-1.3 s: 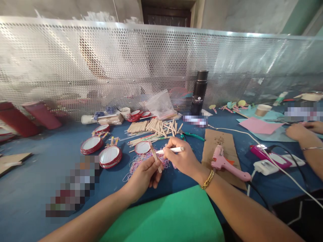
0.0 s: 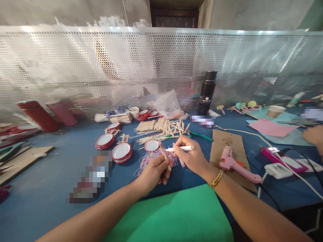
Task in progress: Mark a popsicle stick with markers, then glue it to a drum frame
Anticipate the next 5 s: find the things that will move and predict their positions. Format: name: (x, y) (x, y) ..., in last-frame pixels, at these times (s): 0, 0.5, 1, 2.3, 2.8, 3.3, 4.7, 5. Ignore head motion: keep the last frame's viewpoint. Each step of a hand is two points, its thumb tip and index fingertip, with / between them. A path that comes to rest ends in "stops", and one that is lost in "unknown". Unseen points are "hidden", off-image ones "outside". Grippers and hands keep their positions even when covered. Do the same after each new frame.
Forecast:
right hand: (174, 147)/(178, 153) (174, 147)/(178, 153) (174, 147)/(173, 148) (174, 147)/(178, 152) stops

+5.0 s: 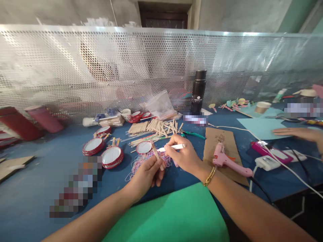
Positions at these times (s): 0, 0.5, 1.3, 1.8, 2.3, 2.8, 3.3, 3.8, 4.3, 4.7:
right hand: (166, 147)/(170, 152) (166, 148)/(170, 152) (165, 148)/(169, 152) (166, 147)/(171, 152) (165, 147)/(169, 151) (165, 147)/(169, 151) (166, 146)/(165, 147) (166, 145)/(170, 149) stops

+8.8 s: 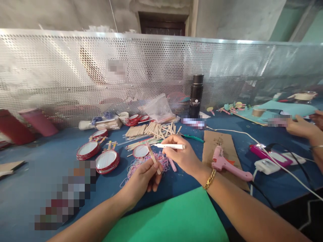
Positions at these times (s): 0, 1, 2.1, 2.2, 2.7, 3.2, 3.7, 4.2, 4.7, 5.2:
left hand: (162, 161)/(161, 172) (161, 162)/(161, 173) (163, 162)/(161, 172) (163, 162)/(161, 172) (164, 163)/(162, 172) stops
right hand: (165, 149)/(164, 148) (161, 149)/(166, 153) stops

